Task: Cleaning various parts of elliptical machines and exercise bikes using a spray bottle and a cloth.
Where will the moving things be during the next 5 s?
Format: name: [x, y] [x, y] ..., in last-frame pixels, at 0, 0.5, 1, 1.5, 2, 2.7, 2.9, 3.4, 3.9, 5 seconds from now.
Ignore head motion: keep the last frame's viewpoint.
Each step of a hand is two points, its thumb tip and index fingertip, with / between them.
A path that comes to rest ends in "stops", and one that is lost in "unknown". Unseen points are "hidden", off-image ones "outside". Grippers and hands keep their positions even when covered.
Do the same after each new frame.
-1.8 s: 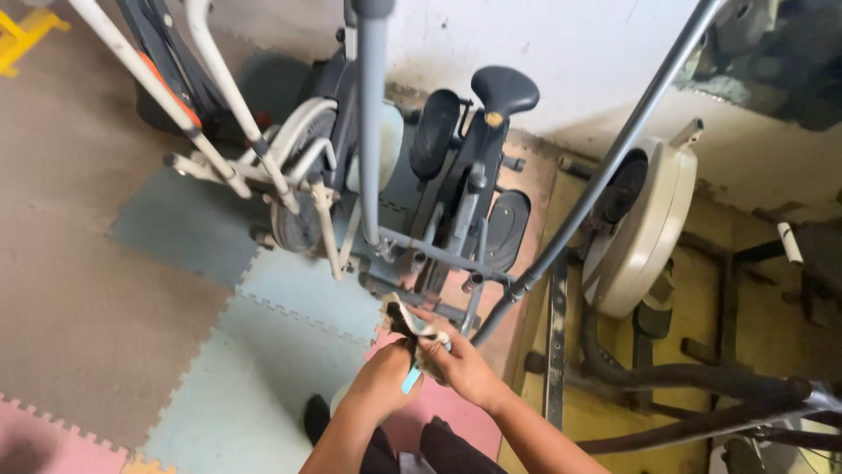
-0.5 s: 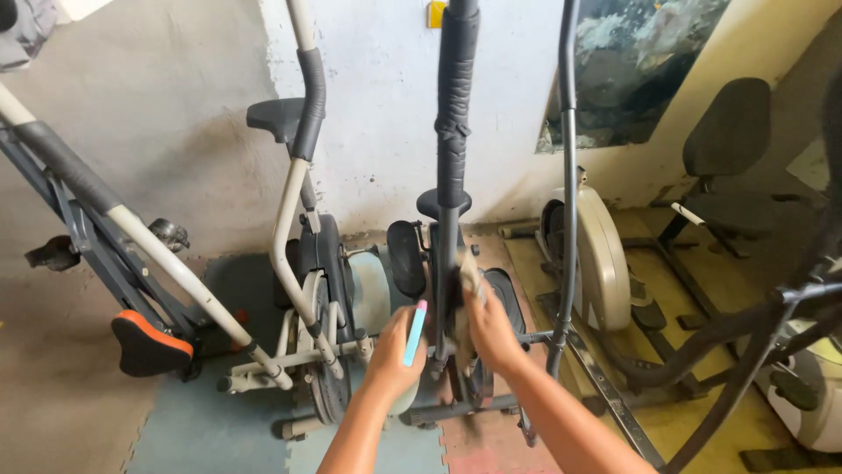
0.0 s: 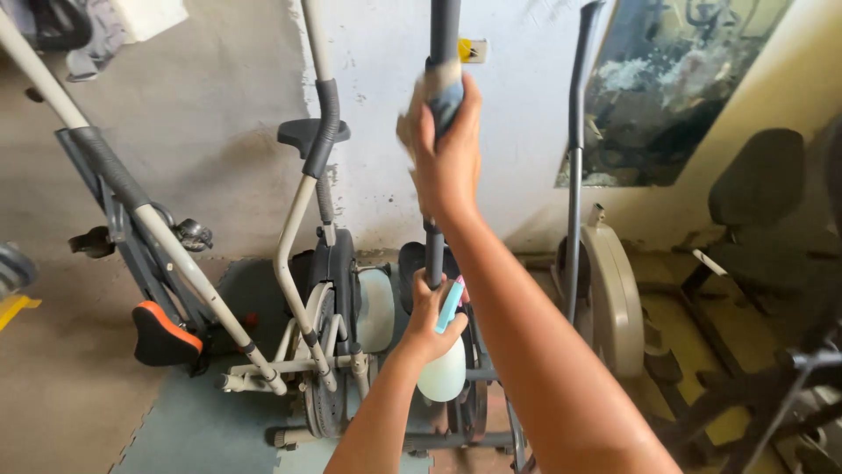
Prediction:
spray bottle with teal trigger and pink nozzle: [443, 353] [434, 352] [443, 350] [430, 355] [417, 443] [379, 467] [381, 467] [374, 465] [414, 443] [433, 445]
beige and dark cleaning cloth: [434, 103] [467, 200] [392, 33] [405, 149] [424, 349] [493, 314] [463, 338] [448, 391] [521, 357] [453, 405]
left hand: [461, 316]/[462, 299] [445, 312]/[439, 285] [445, 311]/[442, 297] [436, 314]/[436, 297] [431, 411]/[435, 389] [392, 438]/[397, 417] [394, 443]/[398, 420] [382, 457]/[386, 422] [429, 424]/[428, 406] [436, 448]/[431, 433]
right hand: [421, 110]/[467, 74] [457, 204]/[471, 184] [370, 2]/outside [382, 143]/[392, 131] [410, 333]/[419, 320] [451, 329]/[425, 302] [453, 353]/[452, 339] [432, 401]/[427, 391] [494, 372]/[490, 361] [467, 407]/[455, 409]

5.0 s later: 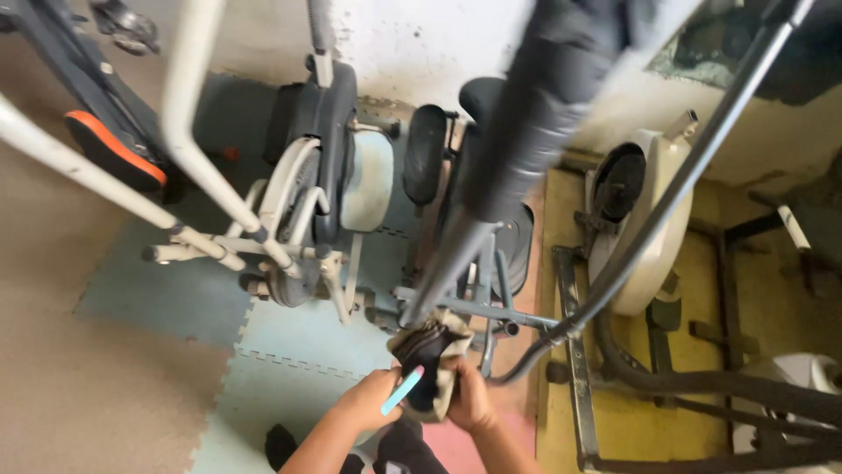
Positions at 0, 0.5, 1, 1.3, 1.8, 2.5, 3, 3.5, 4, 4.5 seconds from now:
spray bottle with teal trigger and pink nozzle: [397, 399] [319, 376] [255, 278] [259, 237] [266, 246] [245, 251] [299, 204] [243, 279] [274, 246] [274, 175]
beige and dark cleaning cloth: [429, 355] [341, 338] [363, 89] [356, 169] [399, 85] [284, 170] [68, 15] [114, 56] [212, 103] outside
left hand: [400, 404]/[398, 384] [320, 377]/[328, 370] [258, 244]/[258, 229] [263, 206]/[270, 192] [265, 218]/[272, 203] [251, 221]/[250, 194] [300, 235]/[302, 211] [277, 255]/[271, 207] [304, 212]/[293, 169] [302, 144]/[314, 128]
right hand: [445, 361]/[430, 359] [354, 328]/[342, 330] [335, 132]/[338, 82] [322, 223]/[329, 200] [371, 129]/[366, 112] [299, 176]/[286, 192] [78, 55]/outside [72, 11]/[93, 52] [223, 143]/[244, 101] outside

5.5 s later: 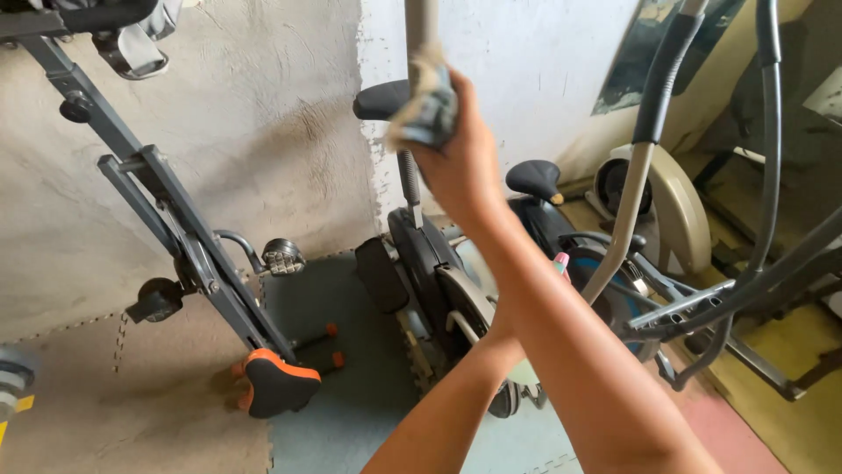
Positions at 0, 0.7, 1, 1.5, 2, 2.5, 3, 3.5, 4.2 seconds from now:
spray bottle with teal trigger and pink nozzle: [559, 266] [515, 378] [477, 398] [468, 425] outside [448, 473] outside outside [560, 464]
beige and dark cleaning cloth: [425, 108] [404, 166] [427, 207] [517, 322] [491, 412] [516, 361] [515, 408] [525, 459] [629, 358]
left hand: [559, 289]/[557, 290] [541, 349]/[554, 327] [494, 373]/[499, 360] [475, 402]/[477, 381] [462, 457]/[464, 438] [446, 447]/[442, 426] outside/[460, 469] outside/[510, 473] [578, 453]/[576, 427]
right hand: [395, 133]/[425, 79] [382, 195]/[393, 161] [434, 250]/[449, 193] [489, 319]/[502, 300] [491, 420]/[494, 396] [510, 391]/[485, 363] [518, 416]/[503, 409] [536, 457]/[532, 444] [620, 348]/[617, 343]

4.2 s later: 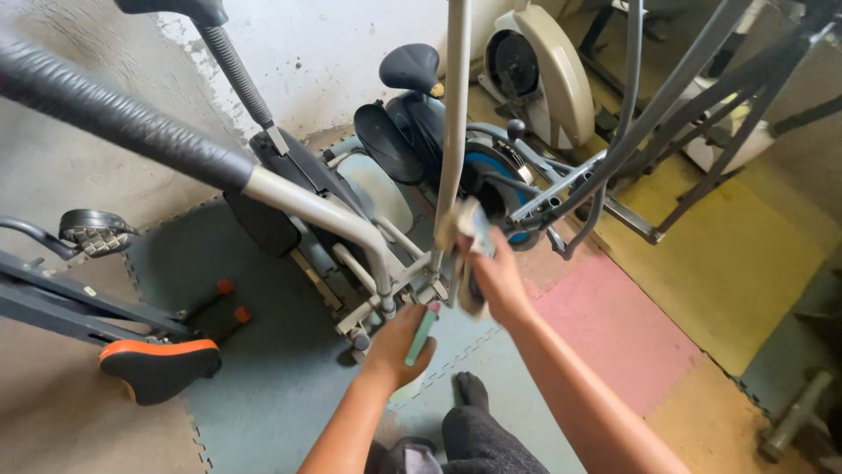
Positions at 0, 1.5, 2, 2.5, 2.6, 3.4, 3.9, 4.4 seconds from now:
spray bottle with teal trigger and pink nozzle: [414, 355] [468, 261] [473, 260] [463, 319] [454, 339] [271, 423] outside outside
beige and dark cleaning cloth: [470, 248] [472, 233] [472, 216] [481, 283] [466, 289] [324, 374] [274, 427] [252, 417]
left hand: [430, 342]/[429, 319] [478, 255]/[478, 233] [484, 255]/[483, 232] [469, 309]/[464, 284] [465, 327]/[458, 308] [273, 394]/[275, 373] [254, 459]/[257, 437] [237, 439]/[239, 412]
right hand: [458, 240]/[461, 234] [477, 244]/[467, 218] [468, 231]/[467, 216] [486, 281]/[475, 285] [476, 292]/[464, 297] [313, 380]/[316, 363] [243, 426]/[261, 409] [230, 411]/[234, 400]

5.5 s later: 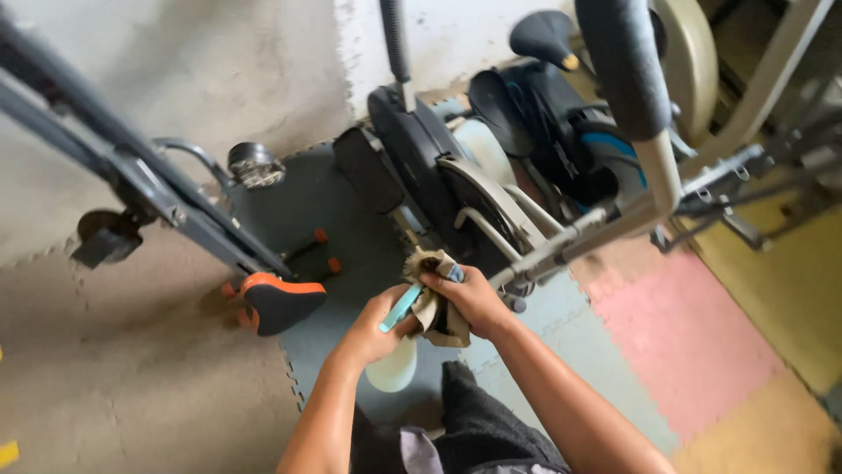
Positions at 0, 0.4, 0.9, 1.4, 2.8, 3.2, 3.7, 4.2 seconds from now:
spray bottle with teal trigger and pink nozzle: [393, 342] [378, 332] [377, 313] [377, 331] [415, 328] [406, 342] stops
beige and dark cleaning cloth: [435, 296] [434, 298] [434, 297] [433, 301] [452, 287] [483, 262] [477, 268] [436, 293]
left hand: [419, 322]/[422, 300] [403, 318]/[408, 287] [407, 315]/[412, 284] [404, 312]/[412, 283] [414, 342]/[418, 319] [417, 343]/[419, 311] [414, 336]/[419, 307] [406, 349]/[411, 323]
right hand: [427, 281]/[423, 283] [422, 282]/[418, 277] [423, 278]/[426, 286] [426, 282]/[421, 272] [469, 278]/[455, 277] [463, 286]/[479, 258] [471, 280]/[476, 256] [447, 296]/[433, 298]

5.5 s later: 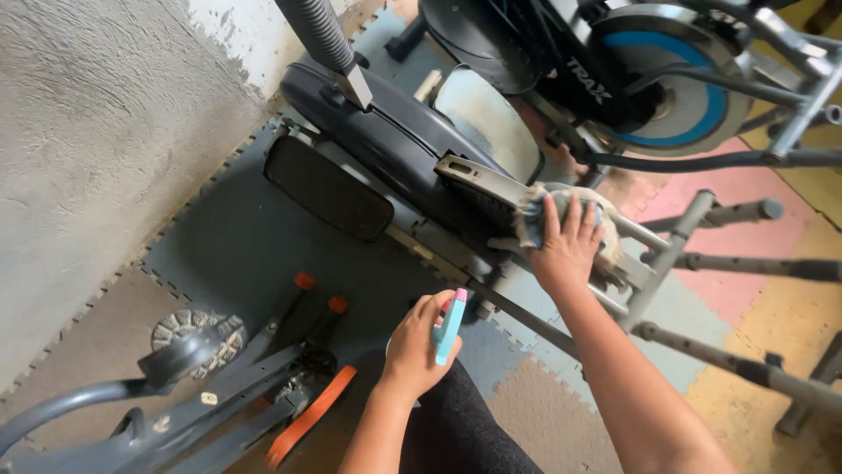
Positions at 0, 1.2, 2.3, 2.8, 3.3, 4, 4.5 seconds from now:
spray bottle with teal trigger and pink nozzle: [442, 336] [399, 283] [321, 231] [327, 223] [328, 221] [282, 235] [246, 212]
beige and dark cleaning cloth: [559, 217] [550, 198] outside [439, 111] [425, 89] [295, 183] [306, 156]
left hand: [455, 335]/[452, 294] [412, 286]/[408, 249] [339, 230]/[336, 190] [346, 224]/[337, 185] [343, 221]/[337, 178] [290, 234]/[287, 226] [258, 205]/[248, 176]
right hand: [533, 244]/[544, 196] [519, 212]/[510, 200] [386, 66]/[381, 39] [435, 156]/[438, 110] [418, 134]/[409, 89] [315, 181]/[304, 181] [323, 142]/[312, 146]

